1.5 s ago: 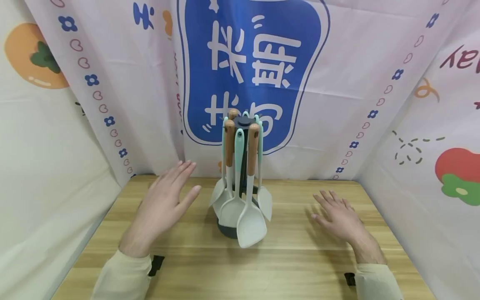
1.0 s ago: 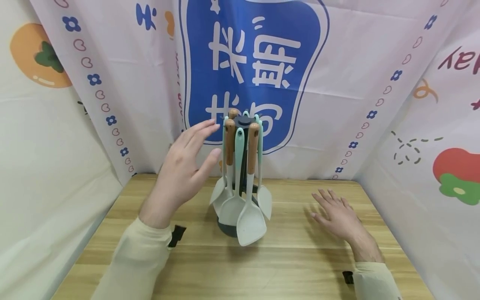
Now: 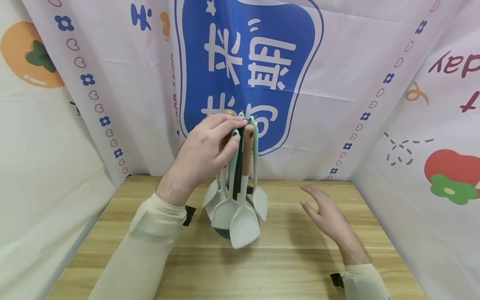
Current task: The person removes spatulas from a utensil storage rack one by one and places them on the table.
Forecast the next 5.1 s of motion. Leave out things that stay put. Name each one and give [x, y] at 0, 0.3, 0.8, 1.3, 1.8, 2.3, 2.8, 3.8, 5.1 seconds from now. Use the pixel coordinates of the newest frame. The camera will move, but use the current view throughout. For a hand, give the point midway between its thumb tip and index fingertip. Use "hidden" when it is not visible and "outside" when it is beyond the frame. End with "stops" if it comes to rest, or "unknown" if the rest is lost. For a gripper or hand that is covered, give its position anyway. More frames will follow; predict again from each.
white spatula with wooden handle: [244, 192] [244, 192] [244, 192] [244, 192] [241, 188] [242, 189] [254, 185] [305, 179] [346, 187]
right hand: [295, 193] [285, 190] [259, 194] [238, 193] [234, 190] [235, 190] [247, 187] [297, 182] [338, 191]

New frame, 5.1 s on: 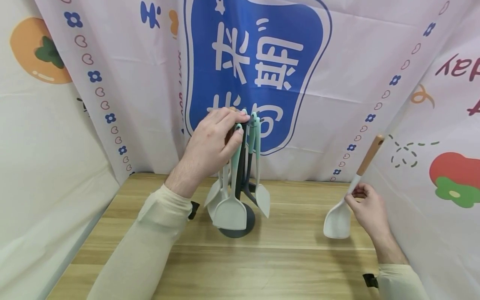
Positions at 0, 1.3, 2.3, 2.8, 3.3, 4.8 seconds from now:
white spatula with wooden handle: [351, 188] [368, 209] [364, 219] [362, 221] [360, 223] hidden
right hand: [342, 192] [359, 210] [356, 220] unknown

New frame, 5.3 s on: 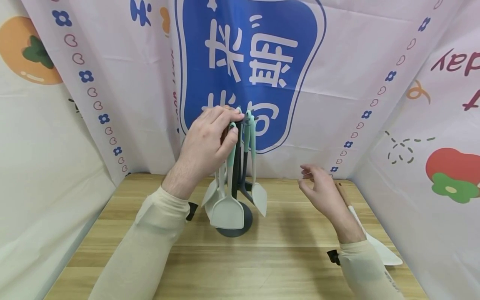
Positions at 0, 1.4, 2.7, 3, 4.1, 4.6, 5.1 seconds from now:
white spatula with mint handle: [254, 169] [254, 169] [263, 167] [269, 168] [299, 181] [312, 188] [320, 195]
right hand: [294, 173] [248, 169] [253, 171] [259, 171] [290, 184] [302, 190] [311, 196]

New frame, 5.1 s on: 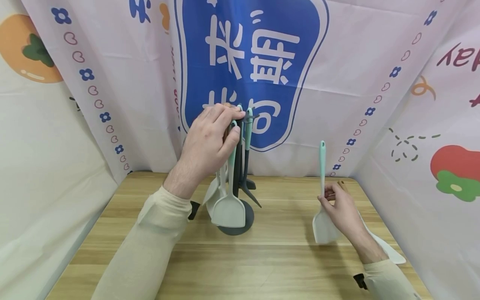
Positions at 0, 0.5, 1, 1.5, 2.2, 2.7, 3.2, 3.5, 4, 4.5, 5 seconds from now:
white spatula with mint handle: [323, 193] [329, 199] [331, 205] [332, 211] [332, 215] [331, 216] [332, 215] [336, 220] stops
right hand: [313, 194] [319, 200] [323, 205] [325, 210] [325, 214] [325, 217] [328, 217] [327, 210] [314, 198] [295, 186] [278, 177]

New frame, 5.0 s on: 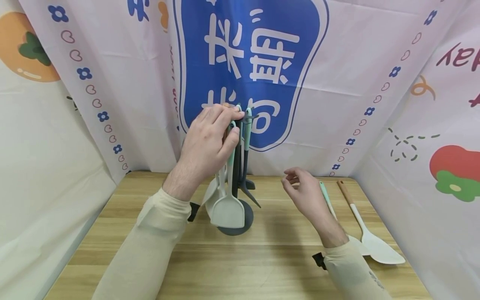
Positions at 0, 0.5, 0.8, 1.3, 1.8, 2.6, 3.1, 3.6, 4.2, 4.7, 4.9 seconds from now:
dark gray spatula with mint handle: [245, 163] [245, 163] [245, 163] [245, 163] [246, 163] [249, 161] [253, 160] [263, 158] [276, 161] [285, 169] [287, 174]
right hand: [277, 177] [260, 171] [251, 168] [239, 168] [238, 169] [242, 167] [247, 167] [257, 165] [269, 166] [278, 173] [281, 177]

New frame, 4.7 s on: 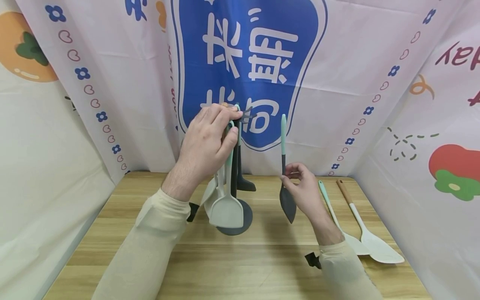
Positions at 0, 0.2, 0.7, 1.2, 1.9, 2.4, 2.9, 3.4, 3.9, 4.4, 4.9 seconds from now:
dark gray spatula with mint handle: [283, 169] [286, 173] [295, 181] [303, 188] [311, 200] [315, 205] [315, 207] [314, 210] [313, 213] stops
right hand: [277, 173] [280, 176] [288, 183] [296, 190] [303, 200] [307, 205] [308, 207] [308, 209] [306, 211] stops

